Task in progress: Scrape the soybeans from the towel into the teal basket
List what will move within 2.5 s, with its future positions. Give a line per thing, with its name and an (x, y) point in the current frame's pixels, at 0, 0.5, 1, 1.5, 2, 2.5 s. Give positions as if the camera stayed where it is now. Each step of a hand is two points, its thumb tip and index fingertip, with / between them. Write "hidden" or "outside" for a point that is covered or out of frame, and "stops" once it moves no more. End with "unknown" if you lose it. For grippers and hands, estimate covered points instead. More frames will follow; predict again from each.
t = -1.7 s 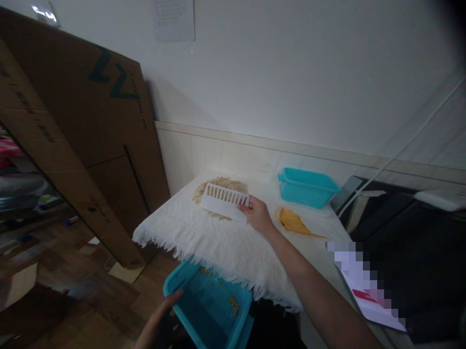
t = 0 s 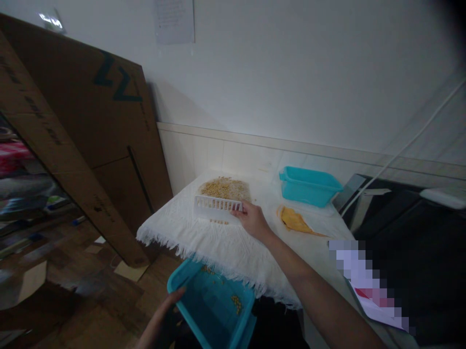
white slotted plastic scraper: (218, 208) (213, 211) (212, 228) (229, 228) (223, 244) (212, 257)
right hand: (232, 212)/(236, 215) (227, 218)/(226, 220) (229, 234)/(221, 231) (243, 241)/(235, 235) (237, 262)/(225, 253) (228, 276)/(213, 265)

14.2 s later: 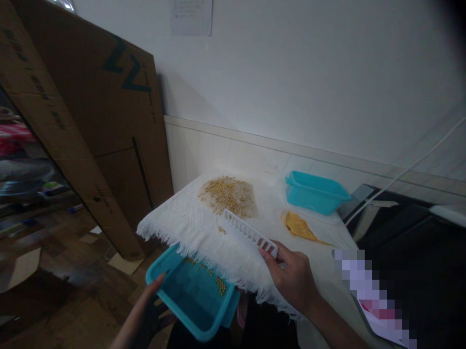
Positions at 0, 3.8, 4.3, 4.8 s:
white slotted plastic scraper: (248, 234) (254, 191) (254, 189) (234, 194)
right hand: (264, 249)/(257, 246) (265, 192)/(267, 191) (262, 195)/(262, 198) (248, 200)/(248, 201)

